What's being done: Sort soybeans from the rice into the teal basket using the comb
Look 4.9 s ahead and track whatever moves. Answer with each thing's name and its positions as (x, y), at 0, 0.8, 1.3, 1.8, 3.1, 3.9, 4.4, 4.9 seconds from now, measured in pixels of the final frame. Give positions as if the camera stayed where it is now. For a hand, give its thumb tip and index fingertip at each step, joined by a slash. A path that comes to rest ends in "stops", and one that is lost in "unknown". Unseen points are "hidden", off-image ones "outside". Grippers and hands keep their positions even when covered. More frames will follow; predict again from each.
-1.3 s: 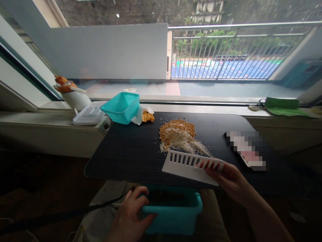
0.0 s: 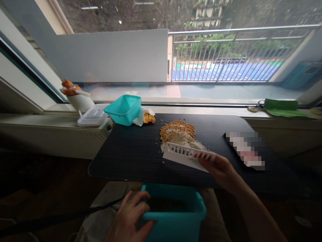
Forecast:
white slotted plastic comb: (188, 156) (196, 145) (198, 155) (193, 149) (192, 152) (192, 157) (193, 155) (189, 149)
left hand: (148, 217)/(148, 216) (153, 213)/(152, 214) (153, 211)/(152, 212) (152, 210)/(151, 210) stops
right hand: (198, 159)/(192, 157) (207, 149)/(202, 147) (209, 159)/(203, 157) (204, 154)/(198, 152) (203, 154)/(198, 154) (203, 158)/(197, 157) (205, 159)/(199, 157) (199, 151)/(195, 150)

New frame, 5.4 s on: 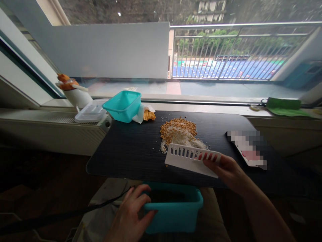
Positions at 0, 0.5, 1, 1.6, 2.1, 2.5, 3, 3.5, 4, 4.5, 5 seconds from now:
white slotted plastic comb: (193, 159) (190, 148) (187, 154) (177, 162) (200, 153) (195, 149) (193, 152) (180, 159) (189, 147) (183, 154) (184, 176)
teal plastic basket: (172, 207) (172, 207) (170, 205) (162, 202) (167, 203) (170, 205) (170, 204) (164, 203) (165, 203) (164, 201) (166, 204)
left hand: (151, 207)/(150, 209) (150, 208)/(150, 209) (149, 205)/(149, 207) (143, 202)/(142, 205) (147, 203)/(147, 206) (149, 204)/(149, 207) (150, 204)/(150, 206) (146, 203)/(145, 205) (145, 203)/(144, 206) (145, 202)/(145, 204) (148, 202)/(146, 205)
right hand: (203, 159)/(197, 158) (201, 151)/(196, 149) (200, 156)/(195, 155) (186, 167)/(179, 164) (208, 158)/(205, 153) (203, 153)/(199, 150) (201, 157)/(196, 153) (191, 164)/(184, 162) (197, 151)/(192, 148) (194, 157)/(188, 155) (196, 171)/(189, 170)

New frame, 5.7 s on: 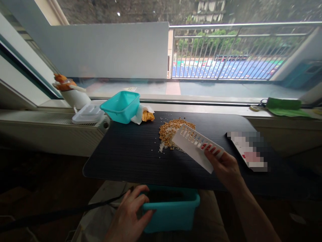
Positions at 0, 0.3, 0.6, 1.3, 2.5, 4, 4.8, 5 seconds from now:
white slotted plastic comb: (197, 147) (197, 151) (204, 163) (195, 151) (194, 146) (156, 169) (213, 145) (205, 143)
teal plastic basket: (169, 208) (171, 208) (173, 208) (172, 208) (169, 207) (144, 203) (184, 210) (183, 211)
left hand: (149, 207)/(148, 209) (151, 207)/(150, 209) (152, 207)/(153, 209) (152, 206)/(151, 209) (149, 207)/(148, 209) (127, 202)/(124, 205) (162, 212)/(163, 213) (160, 212)/(162, 213)
right hand: (204, 151)/(201, 147) (205, 156)/(201, 151) (215, 169)/(208, 164) (205, 155)/(200, 151) (203, 151)/(198, 148) (169, 169)/(163, 169) (222, 150)/(215, 146) (213, 147)/(207, 144)

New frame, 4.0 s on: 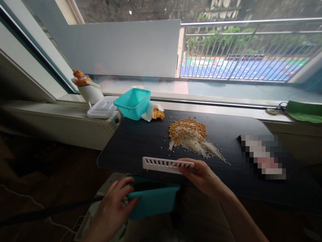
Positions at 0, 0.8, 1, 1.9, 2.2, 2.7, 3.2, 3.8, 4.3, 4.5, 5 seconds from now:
white slotted plastic comb: (168, 165) (227, 146) (218, 144) (229, 153) (229, 153) (225, 152) (222, 150) (222, 153) (210, 173) (222, 169) (224, 160)
teal plastic basket: (153, 197) (194, 209) (192, 209) (193, 211) (194, 211) (193, 210) (191, 210) (190, 209) (180, 205) (182, 206) (183, 207)
left hand: (138, 195)/(134, 197) (171, 208)/(172, 209) (170, 208)/(171, 209) (171, 206)/(172, 207) (171, 207)/(172, 208) (170, 206)/(171, 208) (168, 205)/(170, 207) (168, 203)/(170, 206) (161, 200)/(160, 204) (162, 202)/(162, 205) (164, 202)/(163, 205)
right hand: (181, 167)/(174, 166) (237, 152)/(229, 147) (228, 149)/(220, 145) (239, 159)/(230, 153) (239, 157)/(231, 153) (238, 152)/(231, 150) (234, 149)/(229, 148) (236, 153)/(229, 151) (227, 178)/(217, 173) (237, 174)/(227, 169) (237, 165)/(228, 159)

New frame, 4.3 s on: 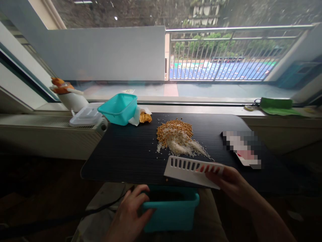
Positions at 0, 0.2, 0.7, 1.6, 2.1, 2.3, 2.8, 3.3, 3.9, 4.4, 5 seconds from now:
white slotted plastic comb: (194, 171) (204, 166) (206, 157) (195, 149) (191, 147) (188, 148) (186, 163) (168, 178) (183, 145) (185, 146) (185, 150)
teal plastic basket: (169, 207) (171, 207) (172, 208) (173, 208) (169, 206) (168, 206) (163, 205) (156, 205) (161, 206) (162, 205) (159, 204)
left hand: (150, 204)/(149, 209) (151, 206)/(151, 209) (153, 207)/(152, 209) (152, 207)/(152, 209) (150, 205)/(149, 208) (148, 206)/(148, 208) (144, 204)/(143, 207) (137, 206)/(135, 209) (142, 207)/(141, 211) (143, 206)/(142, 209) (141, 204)/(140, 207)
right hand: (208, 173)/(200, 171) (216, 169)/(209, 165) (216, 160)/(210, 156) (205, 154)/(199, 151) (199, 151)/(194, 148) (198, 153)/(192, 151) (197, 167)/(191, 165) (180, 175)/(174, 175) (191, 149)/(187, 148) (192, 148)/(188, 147) (194, 151)/(190, 148)

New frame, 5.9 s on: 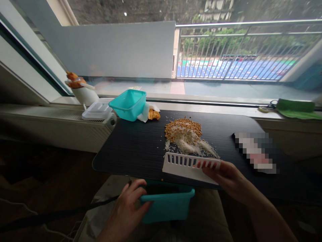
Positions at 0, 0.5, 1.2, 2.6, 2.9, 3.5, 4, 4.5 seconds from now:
white slotted plastic comb: (192, 167) (188, 171) (206, 149) (199, 148) (194, 141) (198, 150) (201, 171) (195, 164)
right hand: (204, 169)/(196, 167) (199, 171)/(191, 168) (213, 152)/(210, 148) (209, 156)/(202, 152) (203, 146)/(198, 144) (207, 154)/(201, 151) (213, 172)/(204, 169) (206, 168)/(198, 164)

